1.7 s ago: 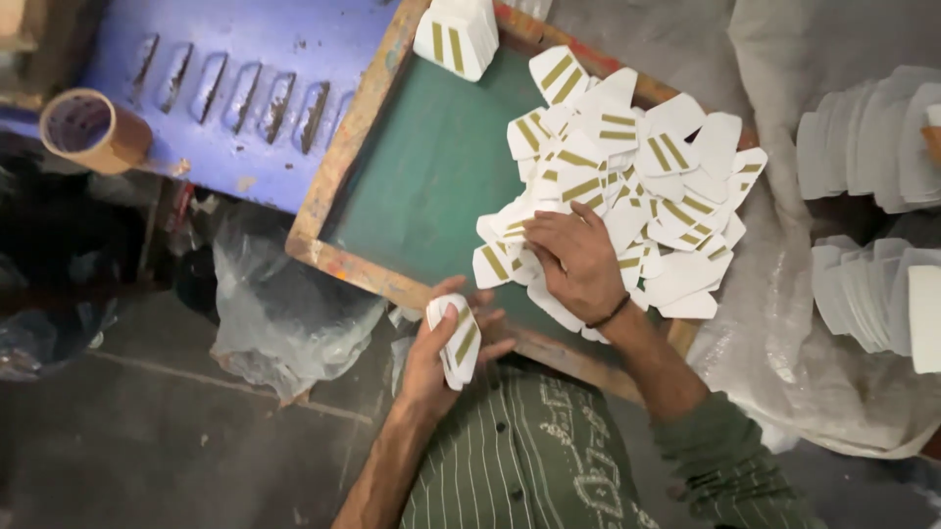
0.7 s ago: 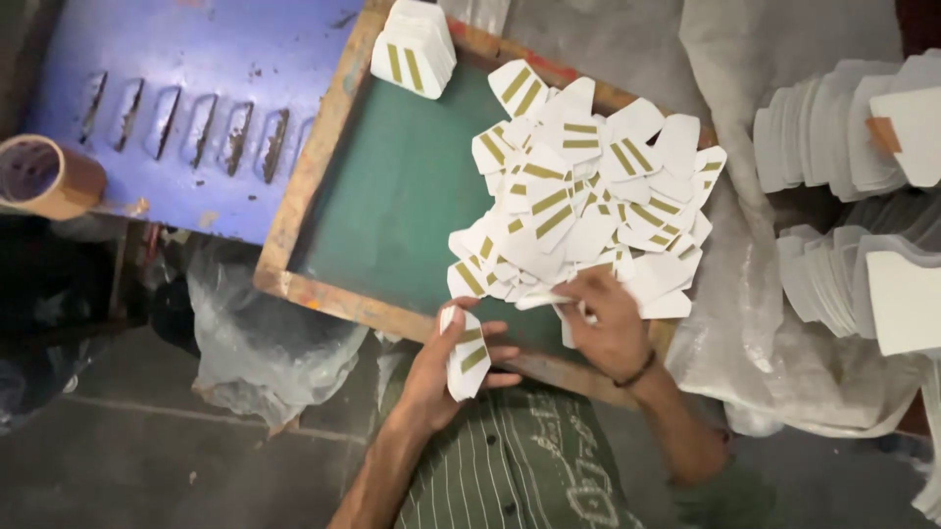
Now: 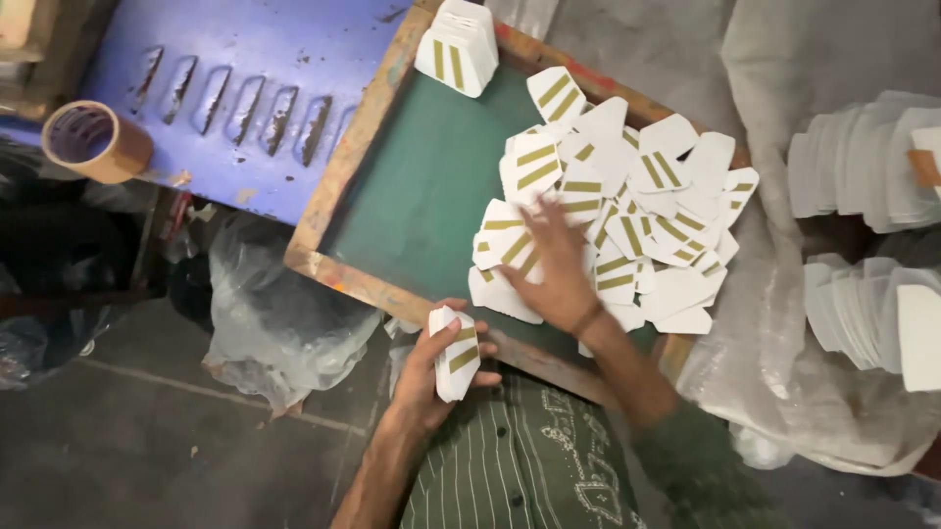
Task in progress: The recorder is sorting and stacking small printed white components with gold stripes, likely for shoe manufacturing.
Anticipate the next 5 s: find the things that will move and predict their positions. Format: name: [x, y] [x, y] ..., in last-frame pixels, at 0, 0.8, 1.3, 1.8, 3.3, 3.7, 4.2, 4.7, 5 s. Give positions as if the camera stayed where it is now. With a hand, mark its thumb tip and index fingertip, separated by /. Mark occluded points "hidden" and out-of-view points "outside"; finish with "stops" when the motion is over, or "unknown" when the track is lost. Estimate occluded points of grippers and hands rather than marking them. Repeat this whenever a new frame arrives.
stack of white gold-striped pieces: [454, 353] [428, 352] [431, 358] [424, 361] [429, 369] [439, 373] [431, 363] [414, 365] [417, 362]
plain white piece: hidden hidden hidden hidden [456, 207] [456, 207] [456, 207] [435, 243] hidden
left hand: [450, 325]/[461, 306] [414, 324]/[431, 295] [414, 322]/[437, 295] [414, 333]/[424, 301] [421, 340]/[435, 310] [420, 338]/[447, 306] [416, 338]/[442, 307] [407, 360]/[418, 311] [404, 345]/[422, 315]
right hand: [501, 269]/[518, 210] [532, 225]/[526, 214] [475, 316]/[471, 290] [488, 282]/[482, 261] [509, 333]/[495, 314] [487, 396]/[465, 385] [491, 340]/[483, 327] [462, 246]/[455, 230] [456, 242]/[460, 220]

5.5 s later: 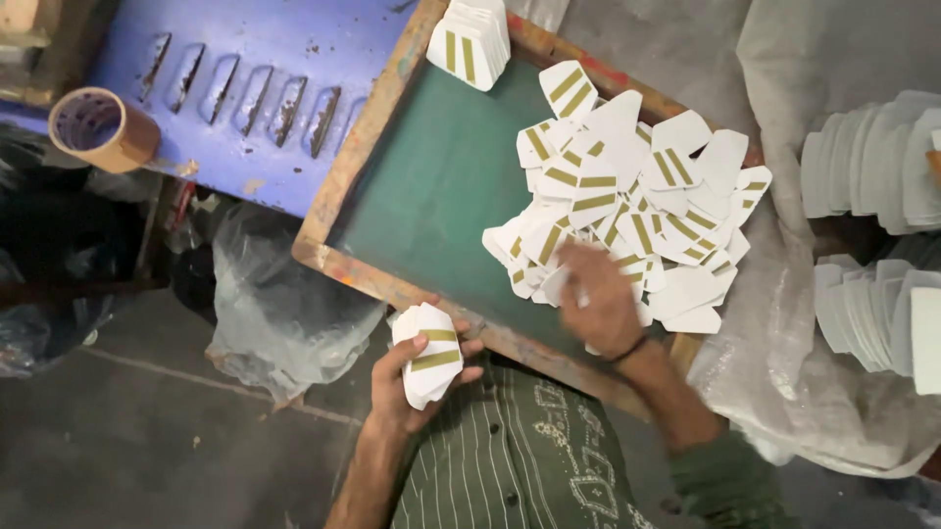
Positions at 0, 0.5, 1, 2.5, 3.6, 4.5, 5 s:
stack of white gold-striped pieces: [428, 354] [432, 359] [440, 363] [424, 385] [431, 369] [443, 378] [434, 368]
left hand: [418, 341]/[435, 302] [430, 346]/[438, 300] [434, 339]/[438, 306] [418, 361]/[424, 327] [426, 355]/[434, 319] [434, 351]/[441, 316] [436, 356]/[446, 323]
right hand: [571, 278]/[561, 257] [548, 298]/[553, 285] [494, 342]/[484, 320] [493, 249]/[481, 234] [492, 284]/[493, 266] [546, 261]/[532, 243] [531, 251]/[519, 237]

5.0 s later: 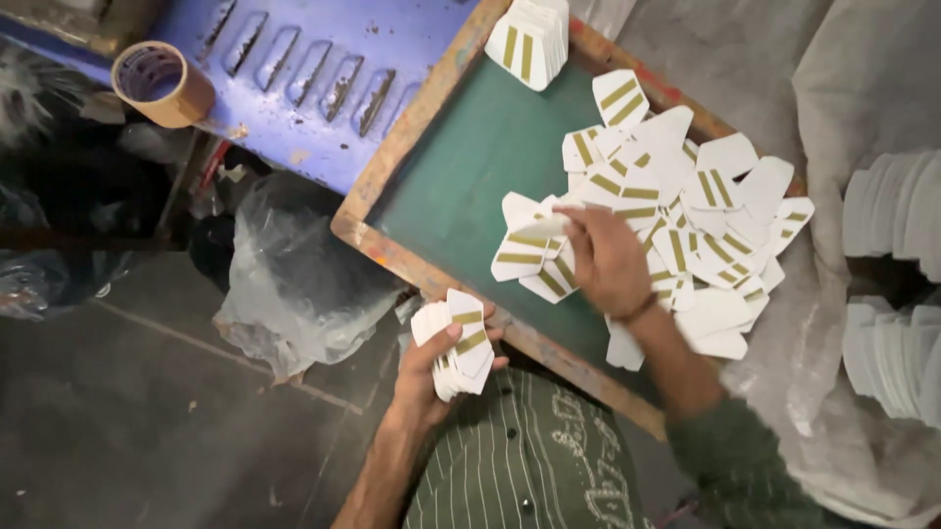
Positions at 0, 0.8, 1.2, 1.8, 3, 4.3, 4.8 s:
stack of white gold-striped pieces: [454, 344] [455, 348] [458, 346] [459, 356] [485, 248] [511, 36] [498, 78]
white piece with two gold stripes: [620, 98] [620, 98] [620, 98] [620, 98] [620, 98] [620, 98] [575, 100]
left hand: [459, 331]/[470, 302] [450, 330]/[480, 311] [450, 326]/[481, 309] [455, 343]/[478, 315] [467, 274]/[444, 202] unknown
right hand: [566, 239]/[555, 223] [545, 249]/[540, 229] [495, 392]/[478, 359] [550, 253]/[535, 202] [512, 277]/[508, 214] [508, 85]/[575, 51] [594, 112]/[606, 83]

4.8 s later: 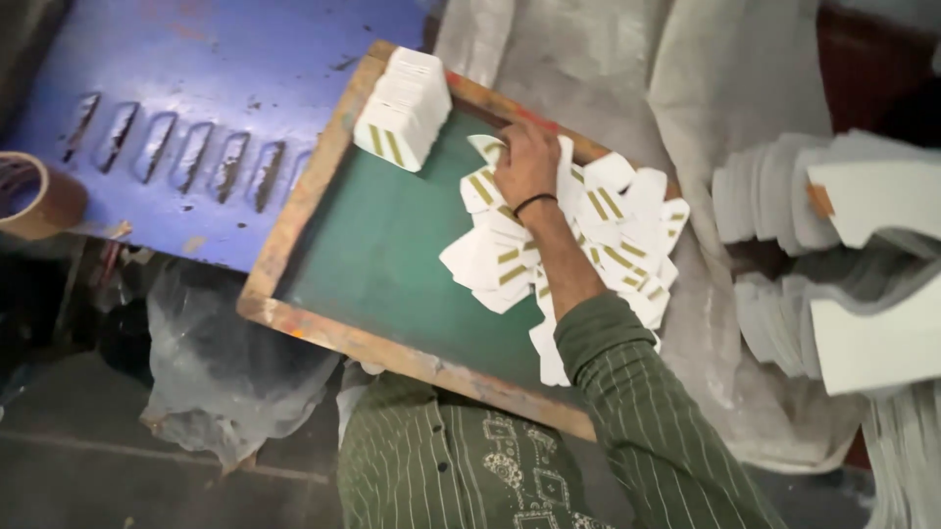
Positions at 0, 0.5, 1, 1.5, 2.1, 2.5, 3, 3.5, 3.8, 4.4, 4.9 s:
stack of white gold-striped pieces: hidden hidden hidden hidden [415, 420] [420, 412] [363, 417] [389, 401] [404, 421] [430, 437] [435, 417]
white piece with two gold stripes: [490, 148] [632, 320] hidden hidden hidden hidden hidden hidden hidden hidden hidden
white piece with two gold stripes: hidden hidden hidden hidden hidden [380, 286] [380, 286] [436, 341] hidden hidden hidden
right hand: [512, 148]/[517, 122] [637, 304]/[635, 274] [502, 267]/[498, 227] [529, 338]/[521, 307] [501, 322]/[497, 303] [467, 336]/[463, 317] [373, 376]/[356, 347] [412, 345]/[406, 324] [476, 293]/[472, 275] [536, 294]/[533, 283] [541, 314]/[528, 299]

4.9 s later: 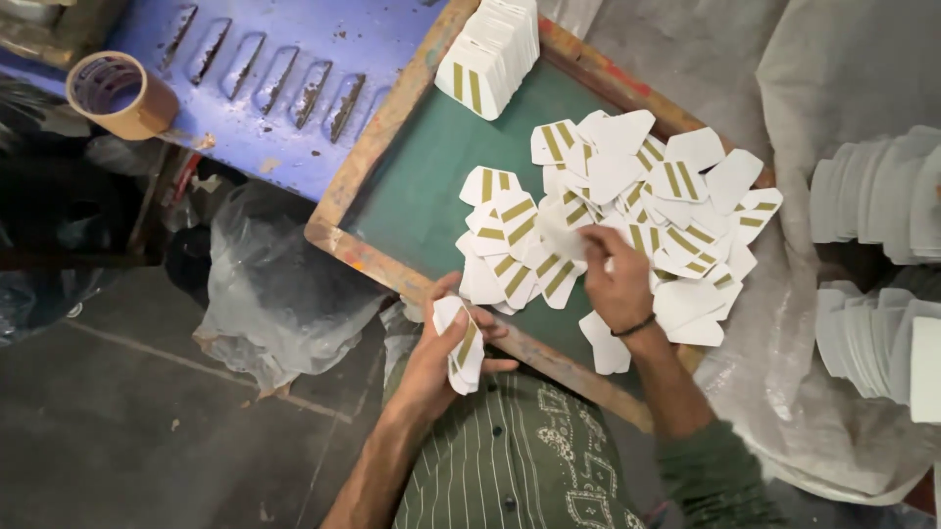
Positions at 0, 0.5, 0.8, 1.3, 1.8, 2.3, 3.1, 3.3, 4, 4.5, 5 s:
stack of white gold-striped pieces: [460, 344] [464, 332] [475, 343] [447, 330] [448, 339] [448, 336] [445, 339] [448, 333] [443, 330] [447, 339] [456, 334]
left hand: [462, 316]/[464, 286] [472, 313]/[474, 285] [473, 316]/[477, 282] [432, 305]/[436, 274] [432, 306]/[443, 281] [458, 317]/[445, 280] [446, 315]/[438, 280] [448, 307]/[439, 271] [446, 312]/[431, 274] [445, 310]/[444, 280] [464, 320]/[444, 276]
right hand: [579, 263]/[568, 247] [568, 281]/[565, 269] [531, 292]/[529, 276] [526, 257]/[531, 226] [512, 268]/[499, 230] [505, 299]/[502, 282] [542, 220]/[544, 213] [493, 280]/[493, 259] [494, 318]/[490, 294] [539, 261]/[529, 248] [513, 294]/[509, 278]

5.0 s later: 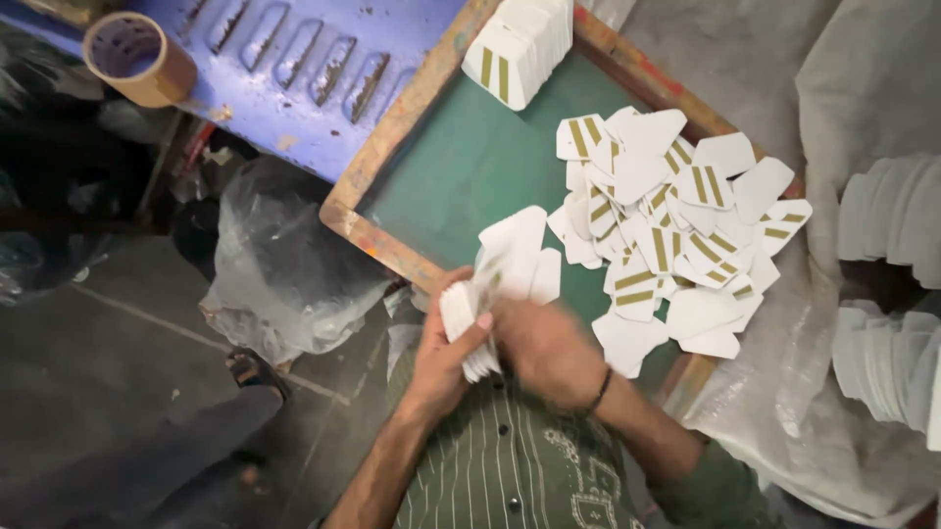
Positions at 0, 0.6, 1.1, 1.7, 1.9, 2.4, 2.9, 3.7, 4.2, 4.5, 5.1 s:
stack of white gold-striped pieces: [469, 331] [471, 334] [468, 345] [450, 352] [452, 348] [451, 336] [444, 344] [455, 343] [439, 344] [437, 341] [445, 350]
white piece with two gold stripes: hidden hidden hidden hidden hidden hidden hidden [525, 267] [517, 262] [506, 252] hidden
left hand: [478, 317]/[459, 271] [468, 329]/[475, 278] [468, 332]/[465, 278] [450, 334]/[454, 289] [453, 333]/[452, 285] [461, 330]/[452, 287] [422, 312]/[434, 283] [449, 326]/[452, 287] [438, 317]/[444, 289] stops
right hand: [531, 295]/[527, 278] [518, 295]/[519, 278] [510, 301]/[515, 271] [537, 279]/[551, 234] [551, 277]/[536, 247] [529, 291]/[524, 272] [504, 306]/[487, 294] [520, 314]/[500, 296] [518, 321]/[502, 291] [505, 307]/[500, 284] [498, 270]/[502, 247]

